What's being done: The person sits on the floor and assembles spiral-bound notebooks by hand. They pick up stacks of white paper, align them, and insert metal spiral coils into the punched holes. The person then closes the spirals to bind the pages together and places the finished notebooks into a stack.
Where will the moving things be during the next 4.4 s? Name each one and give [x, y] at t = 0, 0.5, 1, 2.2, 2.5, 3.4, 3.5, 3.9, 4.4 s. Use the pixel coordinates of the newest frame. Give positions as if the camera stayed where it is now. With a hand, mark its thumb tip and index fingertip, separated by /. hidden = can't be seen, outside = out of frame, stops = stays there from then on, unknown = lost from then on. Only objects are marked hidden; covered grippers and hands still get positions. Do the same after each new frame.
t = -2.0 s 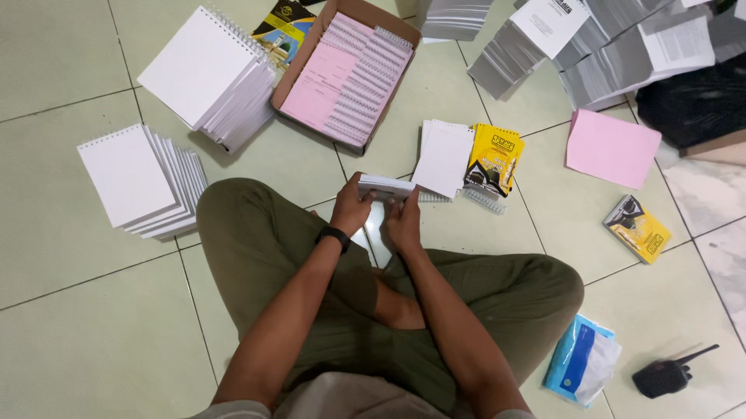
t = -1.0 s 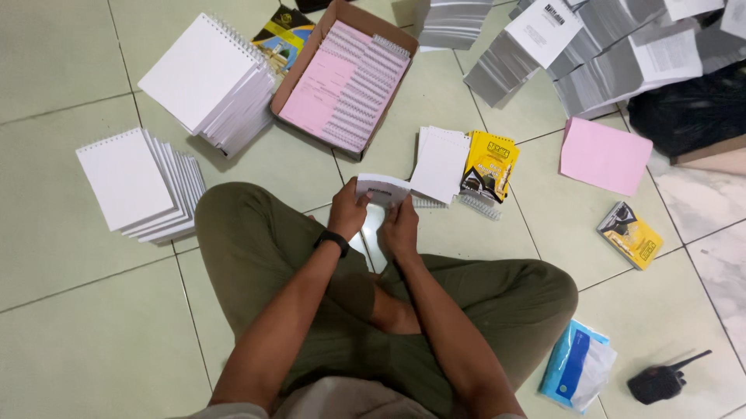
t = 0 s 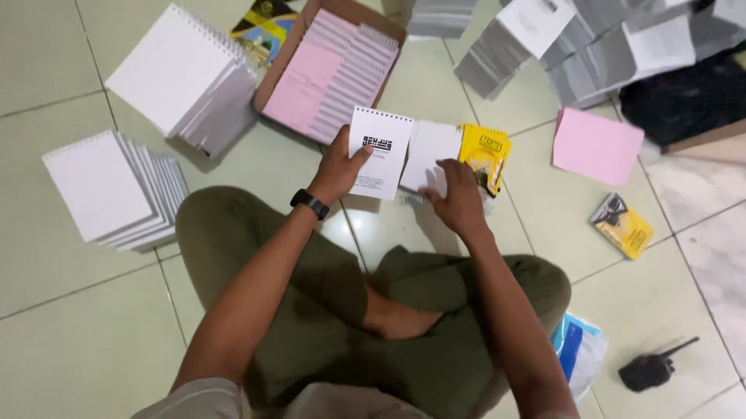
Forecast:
small block of punched white pages: [379, 152] [386, 149] [396, 155] [375, 160] [378, 160] [421, 177] [420, 174] [407, 176] [361, 185]
yellow front cover: [485, 157] [485, 151] [478, 160] [373, 146] [376, 147] [425, 168] [423, 164] [386, 151] hidden
white back cover: [429, 155] [429, 155] [429, 155] [431, 148] [431, 156] [484, 146] [446, 156] [406, 174] [359, 187]
left hand: [371, 148]/[366, 133] [383, 141]/[380, 131] [393, 146]/[389, 139] [369, 137]/[363, 130] [369, 139]/[365, 132] [420, 158]/[419, 152] [423, 151]/[421, 144] [412, 163]/[400, 145] [354, 195]/[343, 180]
right hand: [423, 190]/[438, 161] [462, 202]/[471, 166] [464, 184]/[468, 185] [428, 184]/[423, 169] [421, 184]/[424, 179] [506, 171]/[496, 174] [469, 178]/[462, 180] [424, 185]/[456, 160] [373, 199]/[377, 187]

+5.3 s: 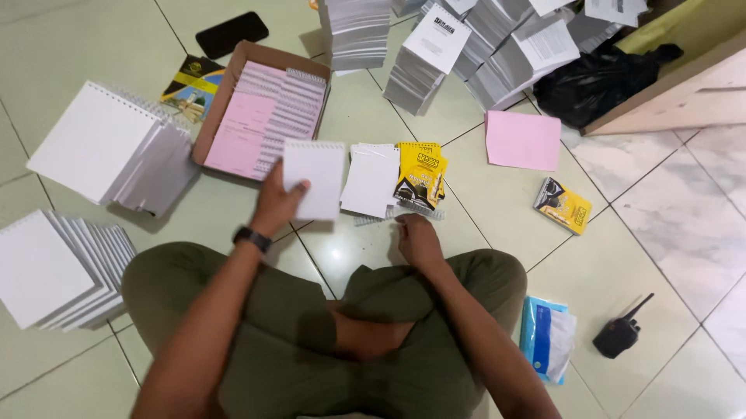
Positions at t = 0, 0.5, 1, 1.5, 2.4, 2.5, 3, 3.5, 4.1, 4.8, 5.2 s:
small block of punched white pages: [312, 179] [289, 171] [281, 168] [283, 169] [270, 165] [274, 166] [296, 191] [344, 238] [344, 245] [345, 254] [348, 265]
white back cover: [312, 179] [289, 171] [281, 168] [283, 169] [270, 165] [274, 166] [296, 191] [344, 238] [344, 245] [345, 254] [348, 265]
metal spiral coil: [373, 220] [351, 240] [340, 229] [343, 224] [331, 232] [339, 230] [358, 220] [359, 208] [366, 212] [371, 219] [375, 240]
left hand: [308, 183]/[299, 161] [285, 174]/[274, 160] [277, 171]/[262, 158] [277, 171]/[266, 160] [265, 169]/[252, 156] [268, 167]/[255, 156] [288, 194]/[276, 173] [343, 235]/[341, 209] [344, 241]/[343, 223] [346, 252]/[352, 225] [344, 262]/[354, 232]
right hand: [403, 227]/[398, 219] [365, 247]/[363, 235] [331, 264]/[359, 238] [348, 239]/[357, 235] [336, 248]/[351, 228] [340, 242]/[348, 228] [365, 226]/[355, 218] [374, 211]/[374, 200] [365, 215]/[371, 209] [364, 231]/[369, 213] [358, 226]/[358, 224]

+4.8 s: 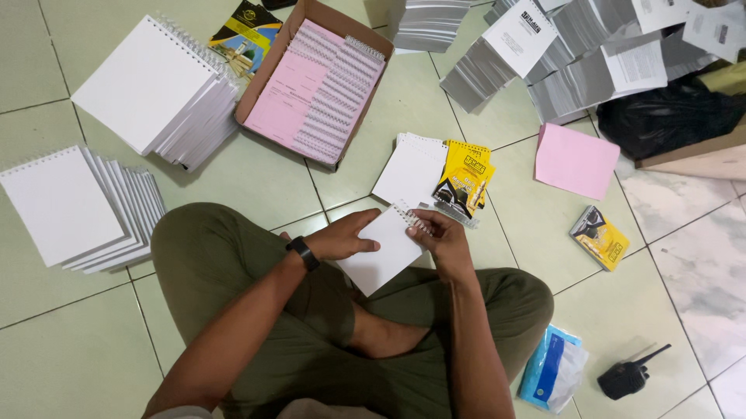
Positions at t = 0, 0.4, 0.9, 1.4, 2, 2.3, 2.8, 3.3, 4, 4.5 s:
small block of punched white pages: [380, 249] [380, 261] [378, 261] [374, 255] [372, 252] [371, 249] [369, 242] [367, 240] [366, 234] [367, 243]
white back cover: [380, 249] [380, 261] [378, 261] [374, 255] [372, 252] [371, 249] [369, 242] [367, 240] [366, 234] [367, 243]
metal spiral coil: [414, 219] [416, 243] [415, 244] [411, 231] [409, 226] [409, 223] [403, 217] [404, 213] [399, 207] [402, 217]
left hand: [382, 249]/[391, 220] [377, 257]/[390, 227] [375, 258]/[391, 223] [375, 254]/[389, 217] [378, 249]/[388, 212] [376, 245]/[386, 210] [374, 243]/[388, 206] [368, 238]/[382, 204] [364, 233]/[376, 202] [371, 242]/[384, 205]
right hand: [405, 230]/[412, 211] [402, 224]/[400, 222] [396, 223]/[399, 219] [396, 221]/[401, 223] [400, 215]/[408, 222] [399, 221]/[410, 226] [404, 219]/[409, 230] [397, 224]/[407, 228] [401, 226]/[415, 227] [403, 228]/[412, 229]

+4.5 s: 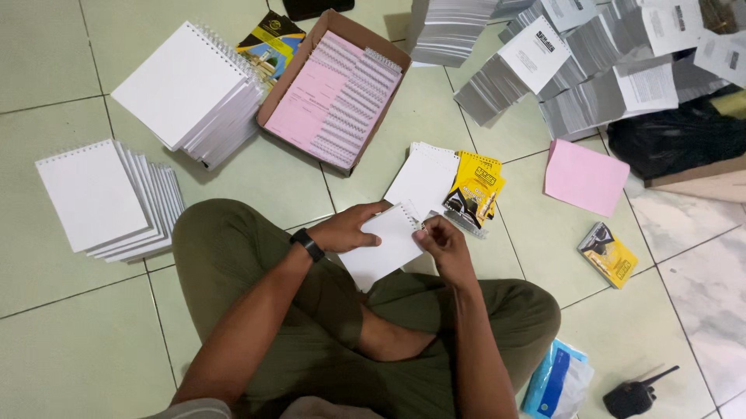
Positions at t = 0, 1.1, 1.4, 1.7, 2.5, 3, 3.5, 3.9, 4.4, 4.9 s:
small block of punched white pages: [380, 246] [381, 257] [382, 259] [384, 262] [380, 253] [378, 246] [381, 250] [387, 221] [387, 223] [430, 217]
white back cover: [380, 246] [381, 257] [381, 259] [384, 262] [380, 253] [378, 247] [381, 250] [387, 222] [386, 226] hidden
metal spiral coil: [415, 222] [419, 239] [418, 243] [422, 244] [416, 230] [416, 227] [417, 229] [416, 203] [389, 216] [404, 252]
left hand: [384, 245]/[398, 210] [381, 255]/[398, 227] [380, 255]/[399, 229] [383, 257]/[403, 232] [376, 251]/[397, 224] [377, 247]/[395, 218] [383, 250]/[398, 217] [380, 225]/[384, 198] [376, 224]/[383, 212] [392, 221]/[390, 219]
right hand: [415, 233]/[424, 235] [407, 233]/[416, 234] [405, 231]/[414, 232] [407, 237]/[412, 228] [408, 242]/[413, 246] [409, 247]/[415, 239] [408, 224]/[412, 222] [407, 222]/[418, 208] [398, 238]/[396, 231] [456, 238]/[444, 226]

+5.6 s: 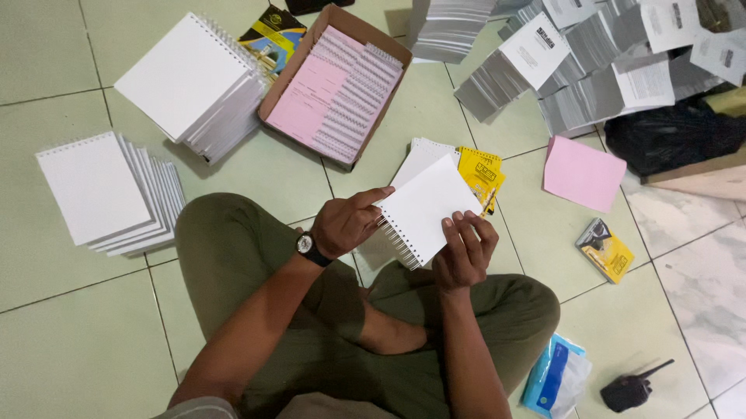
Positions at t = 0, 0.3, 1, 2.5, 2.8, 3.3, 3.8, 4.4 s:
small block of punched white pages: [428, 208] [420, 209] [102, 179] [119, 192] stops
metal spiral coil: [397, 241] [414, 213] [42, 130] hidden hidden hidden hidden hidden
pile of white covers: [422, 155] [422, 155] [422, 155] [434, 173] [433, 169] [398, 149] stops
pile of yellow covers: [481, 178] [481, 178] [481, 178] [476, 178] [474, 177] [440, 158] stops
left hand: [386, 211]/[378, 214] [391, 210]/[391, 187] [51, 199]/[51, 198] [420, 211]/[407, 166] [424, 205]/[411, 162] [383, 185]/[379, 140] [412, 150]/[422, 114] [494, 43]/[483, 83]
right hand: [462, 228]/[442, 219] [438, 219]/[439, 212] [401, 221]/[399, 213] [455, 187]/[500, 172] [461, 184]/[487, 176] [430, 166]/[455, 161] [481, 151]/[489, 146] [531, 99]/[499, 106]

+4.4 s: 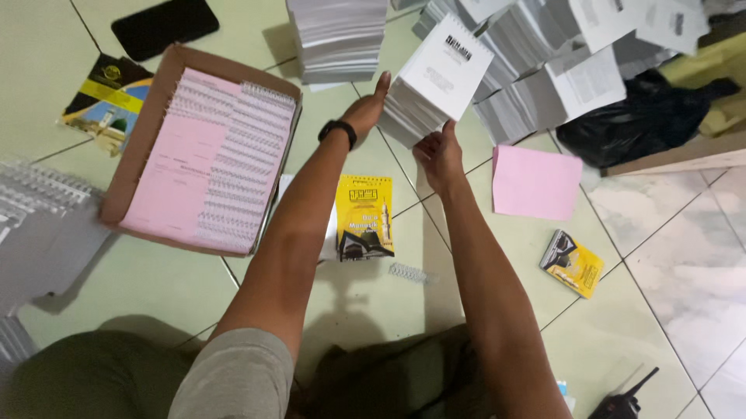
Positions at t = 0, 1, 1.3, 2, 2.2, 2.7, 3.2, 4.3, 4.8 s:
metal spiral coil: [304, 321] [304, 321] [304, 321] [304, 321] [304, 321] [304, 321] [304, 321] [195, 331] [211, 365]
metal spiral coil: [411, 274] [411, 274] [411, 274] [411, 274] [411, 274] [411, 274] [411, 274] [189, 338] [195, 358]
tall stack of printed pages: [434, 84] [464, 129] [474, 143] [486, 220] [481, 244] [449, 282] [438, 299] stops
left hand: [387, 70]/[395, 109] [425, 126]/[425, 167] [450, 146]/[448, 184] [446, 219]/[436, 241] [442, 243]/[436, 260] [397, 281]/[399, 290] [363, 323]/[365, 303] [255, 316]/[266, 280] [441, 294]/[421, 259]
right hand: [454, 119]/[423, 126] [478, 154]/[462, 153] [483, 166]/[468, 166] [479, 240]/[467, 228] [481, 260]/[467, 242] [459, 287]/[448, 264] [453, 296]/[447, 276] [510, 310]/[519, 287] [487, 321]/[464, 294]

